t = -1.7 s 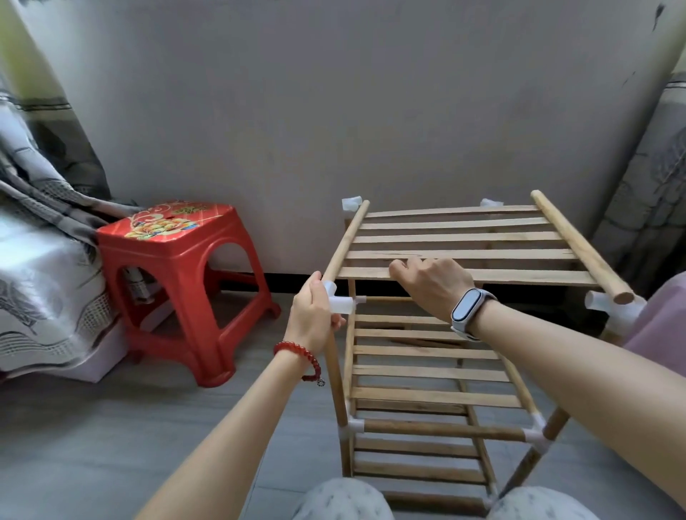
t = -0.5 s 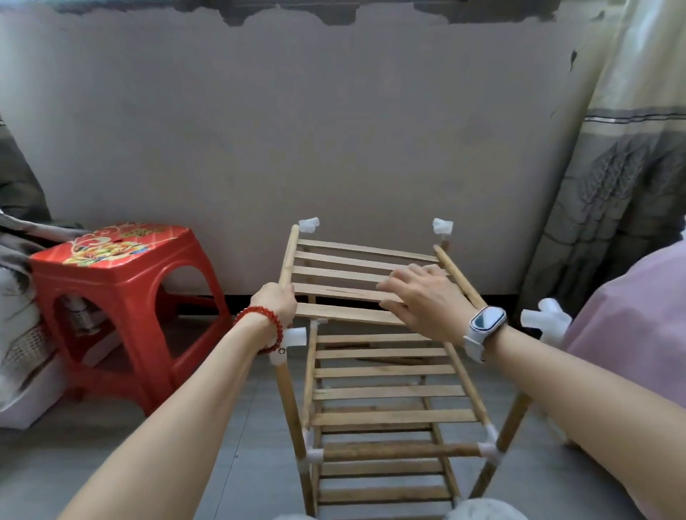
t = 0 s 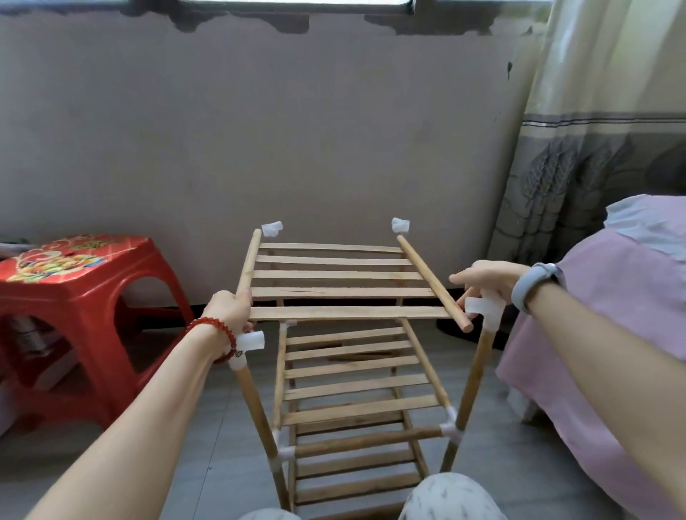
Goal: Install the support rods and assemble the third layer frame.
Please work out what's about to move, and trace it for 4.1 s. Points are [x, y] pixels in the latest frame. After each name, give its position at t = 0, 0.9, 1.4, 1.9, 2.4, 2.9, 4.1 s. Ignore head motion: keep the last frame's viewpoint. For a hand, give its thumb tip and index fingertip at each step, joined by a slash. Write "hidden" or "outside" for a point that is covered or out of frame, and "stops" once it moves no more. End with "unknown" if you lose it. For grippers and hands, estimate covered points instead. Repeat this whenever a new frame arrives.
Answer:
slatted wooden shelf panel: [338, 278] [332, 251] [311, 262] [324, 263] [291, 266] [263, 267] [254, 282]
wooden rack frame with white connectors: [356, 386] [345, 376] [314, 413] [318, 391] [309, 401] [278, 420] [275, 396]
left hand: [249, 283]/[249, 306] [233, 269]/[218, 284] [380, 339]/[370, 325] [400, 330]/[386, 315] [289, 332]/[292, 308] [247, 339]/[249, 322] [171, 336]/[177, 324]
right hand: [448, 280]/[462, 291] [428, 257]/[420, 274] [393, 280]/[386, 288] [393, 282]/[401, 281] [322, 297]/[324, 296] [276, 306]/[281, 299] [404, 268]/[416, 266]

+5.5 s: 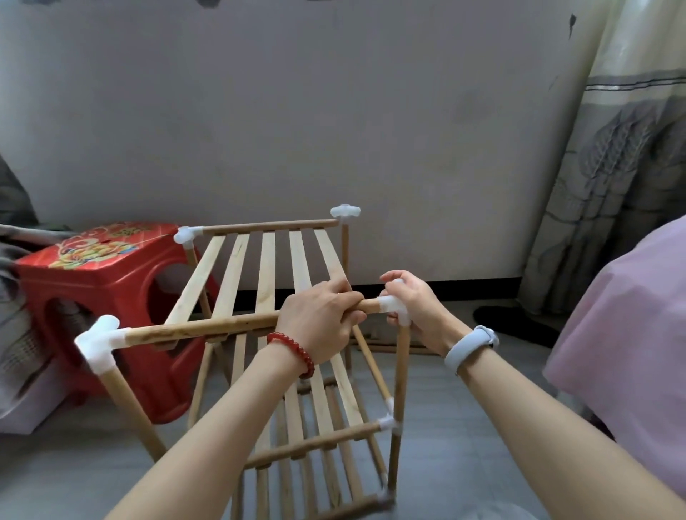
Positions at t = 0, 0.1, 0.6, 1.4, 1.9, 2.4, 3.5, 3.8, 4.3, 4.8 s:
slatted wooden shelf panel: [268, 273] [268, 274] [229, 273] [178, 275] [181, 281] [173, 281] [173, 282] [174, 281] [173, 282] [145, 284]
wooden rack frame with white connectors: [300, 402] [302, 403] [253, 414] [247, 371] [272, 338] [263, 344] [261, 349] [262, 347] [259, 350] [233, 371]
left hand: [364, 304]/[363, 302] [366, 302]/[364, 302] [274, 331]/[288, 317] [275, 252]/[279, 238] [319, 245]/[320, 246] [312, 245]/[316, 240] [313, 242]/[317, 238] [311, 238]/[314, 234] [312, 240]/[316, 228] [287, 277]/[299, 236]
right hand: [383, 283]/[377, 280] [383, 281]/[378, 281] [322, 297]/[308, 304] [354, 230]/[343, 231] [341, 225]/[335, 236] [319, 235]/[313, 235] [325, 231]/[324, 239] [320, 234]/[321, 244] [327, 226]/[321, 238] [314, 247]/[308, 267]

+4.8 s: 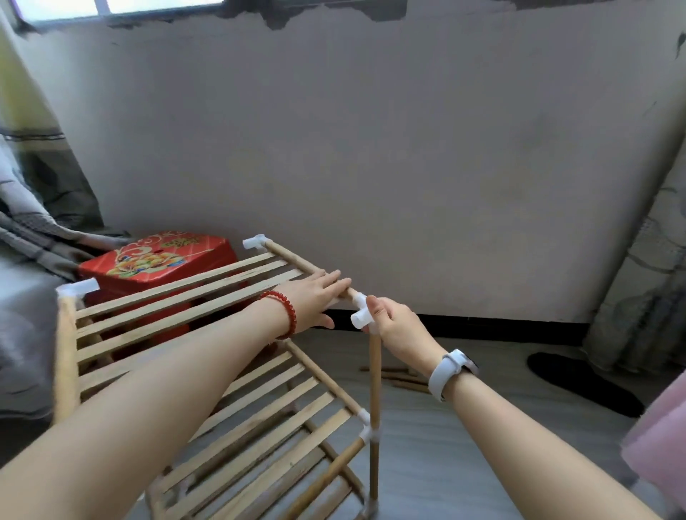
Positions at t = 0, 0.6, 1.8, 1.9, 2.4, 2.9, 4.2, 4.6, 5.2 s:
slatted wooden shelf panel: [188, 316] [174, 326] [185, 322] [178, 328] [176, 327] [175, 326] [181, 319] stops
wooden rack frame with white connectors: [268, 423] [235, 449] [202, 478] [192, 493] outside outside outside [124, 519] outside
left hand: [333, 318]/[349, 273] [293, 327]/[308, 298] [183, 352]/[187, 337] [89, 380]/[97, 362] outside/[16, 422] outside/[30, 422] outside/[23, 385] outside/[19, 407] [46, 505]/[34, 432]
right hand: [368, 292]/[357, 311] [339, 333]/[343, 312] [246, 358]/[231, 335] [187, 378]/[168, 353] [91, 405]/[86, 389] [98, 399]/[81, 392] [102, 391]/[78, 388] [100, 392]/[81, 390] [115, 396]/[97, 391]

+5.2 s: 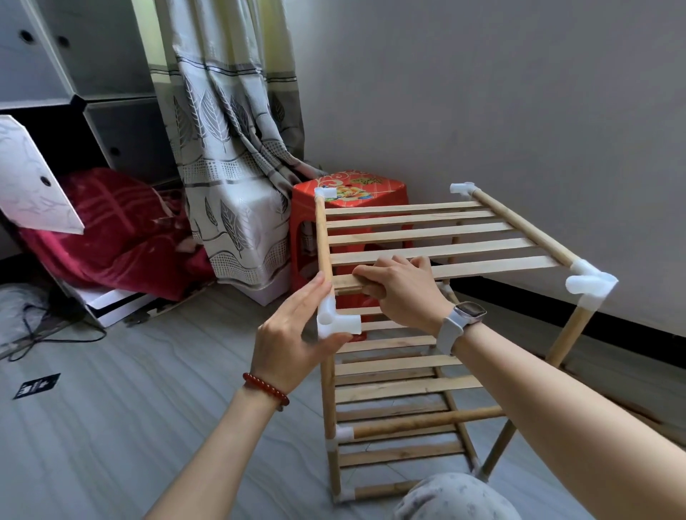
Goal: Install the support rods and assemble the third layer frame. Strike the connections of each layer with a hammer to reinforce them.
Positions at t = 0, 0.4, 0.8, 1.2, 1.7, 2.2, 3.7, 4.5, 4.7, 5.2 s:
slatted wooden shelf panel: [423, 233] [422, 236] [422, 235] [423, 235] [415, 237] [418, 240] [415, 247] stops
wooden rack frame with white connectors: [397, 362] [399, 362] [400, 360] [408, 360] [411, 354] [407, 358] [438, 401] stops
round wooden rod: hidden hidden hidden hidden [579, 382] [579, 382] [579, 382] [579, 382] [584, 385] [577, 446]
round wooden rod: hidden hidden hidden hidden [592, 398] [592, 398] [592, 398] [592, 398] [603, 401] [597, 451]
left hand: [353, 323]/[329, 280] [359, 331]/[338, 256] [357, 329]/[342, 264] [363, 322]/[343, 259] [580, 293]/[520, 261] [603, 309]/[510, 268] outside [567, 451]/[550, 414] [568, 454]/[553, 414] [550, 452]/[539, 427]
right hand: [364, 276]/[350, 270] [358, 282]/[347, 268] [346, 281]/[348, 283] [392, 273]/[381, 251] [596, 249]/[545, 256] [576, 306]/[542, 279] [679, 414]/[658, 409] [628, 421]/[630, 397] [621, 418]/[617, 392] [610, 483]/[605, 463]

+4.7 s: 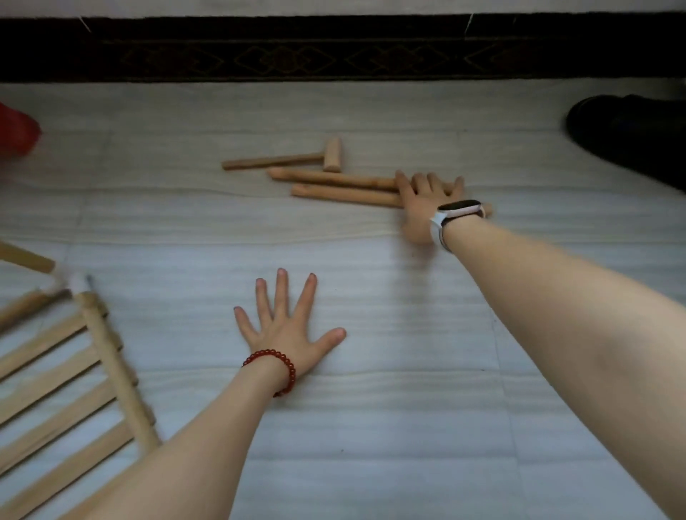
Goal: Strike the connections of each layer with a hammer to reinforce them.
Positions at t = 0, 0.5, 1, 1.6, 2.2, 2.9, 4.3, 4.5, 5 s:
wooden rack frame with white connectors: [59, 397] [59, 397] [59, 397] [59, 397] outside outside outside outside outside
round wooden rod: [362, 181] [358, 300] [341, 458] hidden hidden hidden hidden hidden hidden
round wooden rod: [386, 199] [370, 322] outside stops
left hand: [343, 329]/[310, 276] [316, 345]/[298, 306] outside/[252, 517] unknown
right hand: [411, 216]/[403, 172] [400, 346]/[393, 311] outside unknown

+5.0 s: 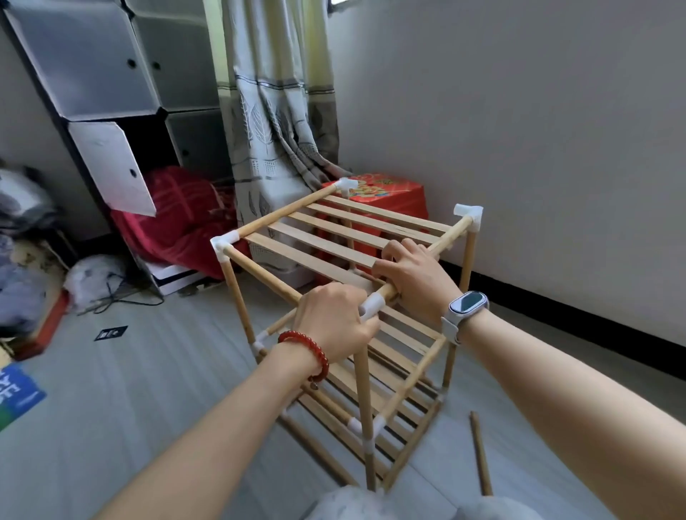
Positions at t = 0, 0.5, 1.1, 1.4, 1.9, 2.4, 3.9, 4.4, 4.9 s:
slatted wooden shelf panel: [345, 233] [344, 234] [347, 232] [339, 233] [337, 234] [344, 235] [320, 241] [321, 239] [337, 240]
wooden rack frame with white connectors: [354, 367] [354, 369] [354, 362] [353, 366] [349, 365] [350, 365] [347, 379] stops
round wooden rod: [281, 286] [279, 283] [276, 275] [275, 273] [274, 271] [273, 270] [218, 261] [213, 264] [225, 263]
left hand: [378, 306]/[359, 320] [386, 305]/[369, 315] [368, 336]/[364, 299] [335, 321]/[346, 310] [331, 305]/[355, 282] [391, 313]/[354, 310] [268, 299]/[250, 279] [252, 301]/[273, 306] [276, 307]/[286, 302]
right hand: [380, 285]/[371, 270] [385, 287]/[384, 279] [390, 293]/[372, 265] [328, 316]/[335, 288] [336, 318]/[337, 315] [397, 303]/[373, 284] [291, 318]/[303, 313] [293, 309]/[307, 298] [297, 311]/[312, 302]

